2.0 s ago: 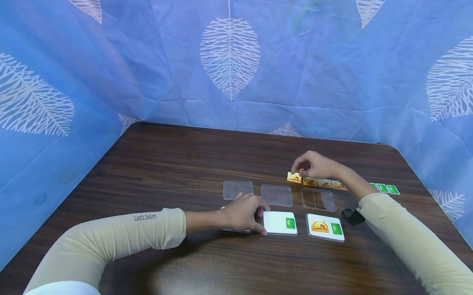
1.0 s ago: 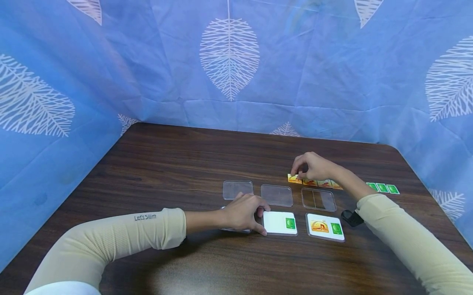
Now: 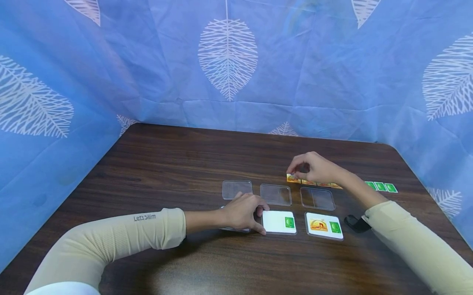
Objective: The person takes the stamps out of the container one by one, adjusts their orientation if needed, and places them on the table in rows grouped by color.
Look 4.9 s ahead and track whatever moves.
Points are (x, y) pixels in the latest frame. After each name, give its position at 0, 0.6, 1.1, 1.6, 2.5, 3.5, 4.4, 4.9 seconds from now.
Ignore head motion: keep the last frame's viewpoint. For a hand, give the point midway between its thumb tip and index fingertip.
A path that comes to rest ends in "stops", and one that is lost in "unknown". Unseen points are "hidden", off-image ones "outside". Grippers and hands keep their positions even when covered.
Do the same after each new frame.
green stamp: (290, 222) (290, 222) (290, 222) (290, 222) (289, 222) (289, 222) (308, 205) (324, 199)
right hand: (296, 176) (294, 200) (293, 218) (292, 220) (293, 222) (293, 220) (313, 202) (329, 195)

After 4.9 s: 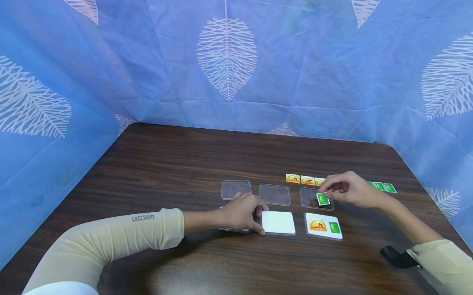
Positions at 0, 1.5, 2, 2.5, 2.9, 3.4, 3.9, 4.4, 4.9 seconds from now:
green stamp: (323, 199) (369, 187) (383, 185) (397, 187) stops
right hand: (329, 195) (376, 182) (389, 182) (402, 181) (411, 182) stops

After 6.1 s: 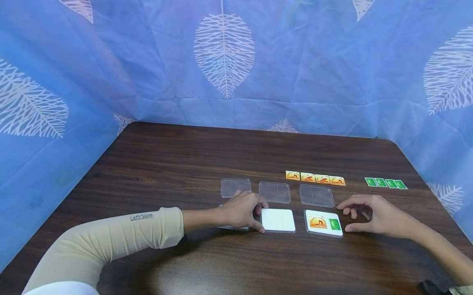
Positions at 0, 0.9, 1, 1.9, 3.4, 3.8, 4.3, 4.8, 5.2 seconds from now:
orange stamp: (318, 222) (318, 222) (318, 222) (318, 222) (317, 221) (317, 221) (315, 220) (313, 218) (304, 201)
left hand: (272, 220) (283, 214) (290, 213) (320, 215) (324, 221) (323, 221) (324, 218) (319, 215) (309, 201)
right hand: (348, 219) (341, 226) (341, 226) (341, 222) stops

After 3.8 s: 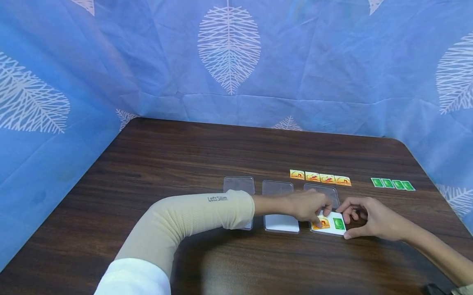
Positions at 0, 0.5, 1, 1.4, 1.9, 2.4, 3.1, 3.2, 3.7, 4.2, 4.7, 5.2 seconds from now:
orange stamp: (321, 222) (320, 221) (317, 219) (309, 202) (290, 180) (279, 171) stops
left hand: (328, 222) (329, 219) (324, 216) (314, 201) (294, 180) (285, 171) (284, 172) (285, 172) (286, 172) (287, 173) (299, 173) (322, 210)

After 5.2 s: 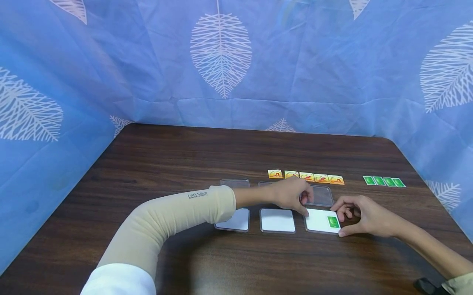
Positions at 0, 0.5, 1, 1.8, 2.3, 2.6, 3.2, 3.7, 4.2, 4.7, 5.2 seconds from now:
green stamp: (333, 222) (333, 222) (333, 222) (333, 222) (333, 222) (334, 222) (333, 219) (336, 217) (347, 208) (373, 190) (397, 183)
left hand: (315, 209) (316, 222) stops
right hand: (341, 221) (341, 221) (341, 222) (341, 218) (336, 220) (335, 220) (337, 214) (343, 212) (356, 204) (382, 188) (402, 180)

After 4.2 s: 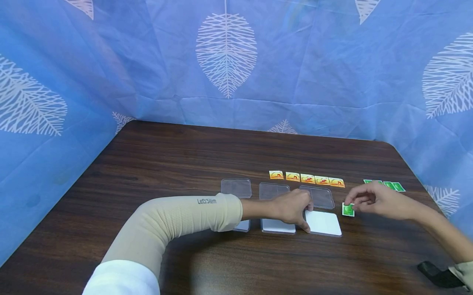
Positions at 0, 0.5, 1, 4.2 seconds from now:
green stamp: (348, 210) (373, 193) (397, 186) (408, 187)
right hand: (357, 206) (383, 191) (402, 184) unknown

